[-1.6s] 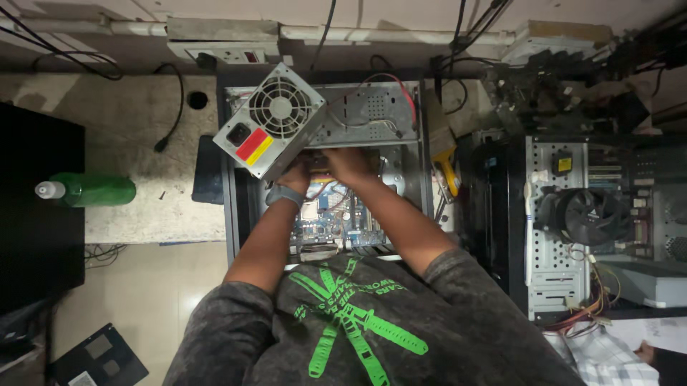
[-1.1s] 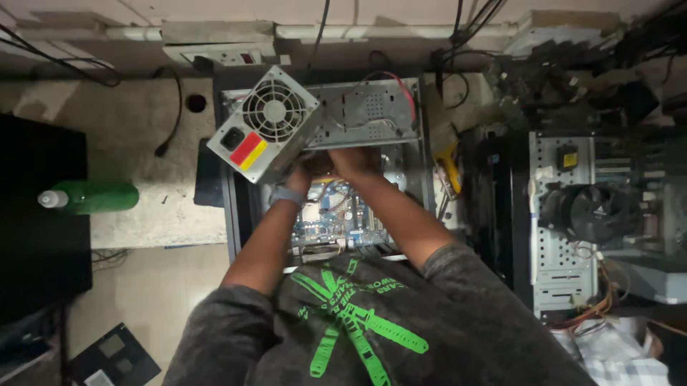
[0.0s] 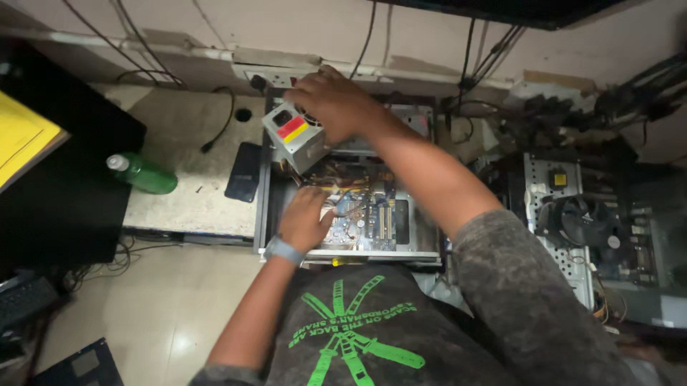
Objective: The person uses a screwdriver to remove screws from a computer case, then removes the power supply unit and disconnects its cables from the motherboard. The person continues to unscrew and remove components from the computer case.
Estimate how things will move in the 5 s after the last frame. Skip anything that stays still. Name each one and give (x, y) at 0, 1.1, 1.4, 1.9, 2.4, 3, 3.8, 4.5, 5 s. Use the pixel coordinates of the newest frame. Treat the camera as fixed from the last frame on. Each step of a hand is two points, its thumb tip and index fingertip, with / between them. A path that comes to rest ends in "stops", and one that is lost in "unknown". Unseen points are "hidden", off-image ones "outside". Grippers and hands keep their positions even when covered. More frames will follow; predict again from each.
grey power supply unit with cables: (301, 131) (587, 211) (470, 238) (474, 282) (591, 235) (496, 123) (481, 123) (477, 149) (477, 149)
left hand: (333, 213)/(326, 193) (350, 268)/(351, 241) (355, 301)/(368, 273) (305, 239)/(304, 226) (307, 234)/(306, 218) (311, 238)/(309, 223) (307, 223)/(297, 207) (405, 358)/(397, 326) (405, 335)/(399, 306)
right hand: (326, 142)/(284, 94) (555, 272)/(552, 193) (519, 308)/(511, 246) (498, 326)/(498, 287) (567, 268)/(626, 270) (487, 129)/(528, 127) (464, 137)/(504, 119) (442, 279)/(442, 278) (379, 298)/(384, 293)

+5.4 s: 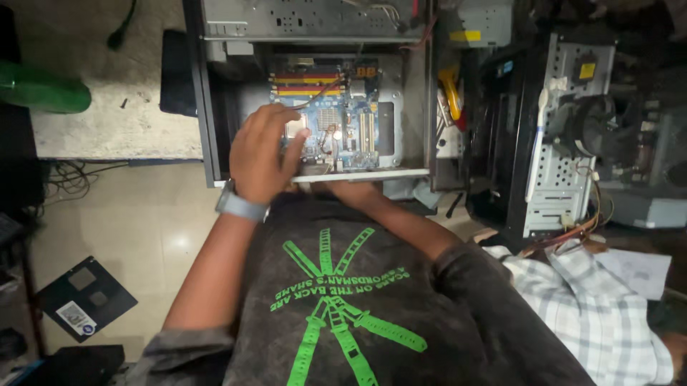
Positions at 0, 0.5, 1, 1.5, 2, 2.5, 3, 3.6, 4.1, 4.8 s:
long yellow screwdriver: (319, 186) (317, 186) (427, 228) (570, 219) (473, 74) (465, 66) (383, 92) (384, 119) (390, 126) (396, 119)
left hand: (307, 132)/(296, 113) (309, 160)/(330, 130) (328, 141)/(326, 129) (310, 121)/(307, 125) (280, 141)/(257, 152) (284, 159)/(298, 146) (290, 158)/(286, 165) (323, 128)/(322, 115) (319, 123)/(325, 115) (321, 131)/(323, 116)
right hand: (326, 177)/(324, 161) (338, 182)/(329, 168) (436, 234)/(444, 229) (633, 253)/(617, 237) (521, 148)/(496, 166) (491, 132)/(480, 152) (385, 167)/(400, 163) (391, 156)/(399, 161) (393, 154)/(401, 156) (396, 152)/(402, 155)

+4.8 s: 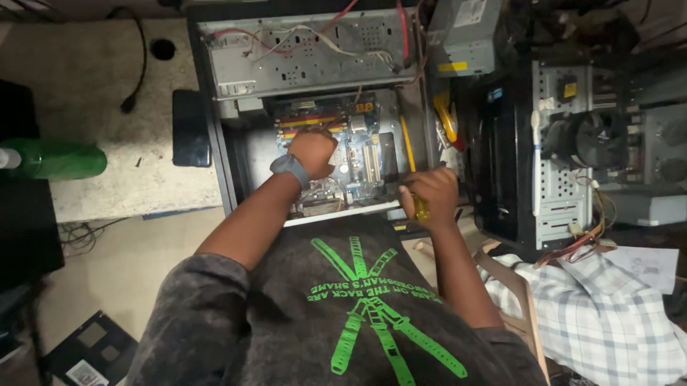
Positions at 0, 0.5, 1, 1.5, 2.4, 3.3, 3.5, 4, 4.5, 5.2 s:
long yellow screwdriver: (413, 172) (412, 170) (457, 189) (342, 225) (315, 227) (312, 231) (312, 232) (312, 233) (310, 236) (301, 235)
left hand: (326, 167)/(327, 153) (322, 186)/(344, 165) (219, 195)/(212, 185) (220, 208)/(219, 193) (220, 208)/(217, 190) (220, 208)/(218, 194) (219, 208)/(218, 195) (219, 209)/(218, 195) (219, 209)/(218, 195) (251, 214)/(245, 197)
right hand: (403, 187)/(408, 189) (402, 189)/(408, 194) (469, 207)/(471, 205) (346, 231)/(357, 234) (312, 232)/(326, 232) (306, 241)/(317, 237) (306, 240)/(319, 238) (305, 242)/(320, 239) (303, 246)/(315, 242) (293, 244)/(306, 240)

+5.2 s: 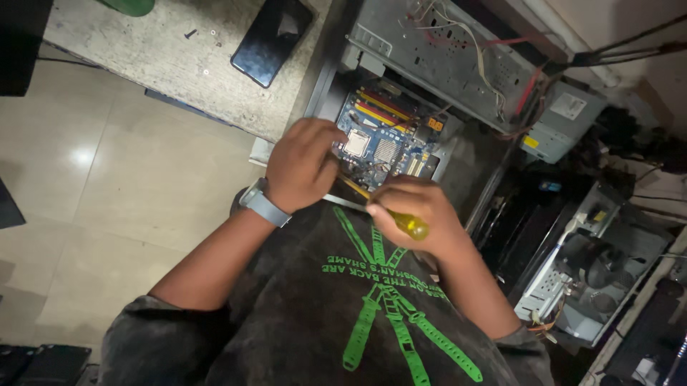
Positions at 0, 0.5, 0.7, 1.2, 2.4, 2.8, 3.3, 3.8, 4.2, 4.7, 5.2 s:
long yellow screwdriver: (381, 205) (386, 195) (388, 186) (370, 181) (375, 173) (371, 183) (371, 176) (370, 180) (370, 180) (383, 187) (394, 186)
left hand: (331, 158)/(342, 139) (352, 183)/(357, 180) (357, 181)/(360, 174) (347, 183)/(359, 174) (351, 176)/(363, 164) (352, 184)/(353, 169) (351, 178)/(355, 167) (347, 177)/(354, 166) (343, 168)/(352, 160) (335, 143)/(351, 134) (340, 167)/(358, 161)
right hand: (370, 209)/(382, 212) (364, 196)/(367, 192) (421, 210)/(401, 192) (416, 195)/(422, 209) (383, 188)/(390, 161) (378, 198)/(392, 166) (383, 192)/(401, 165) (376, 194)/(384, 175) (373, 194)/(387, 175) (392, 203)/(402, 194) (414, 200)/(426, 189)

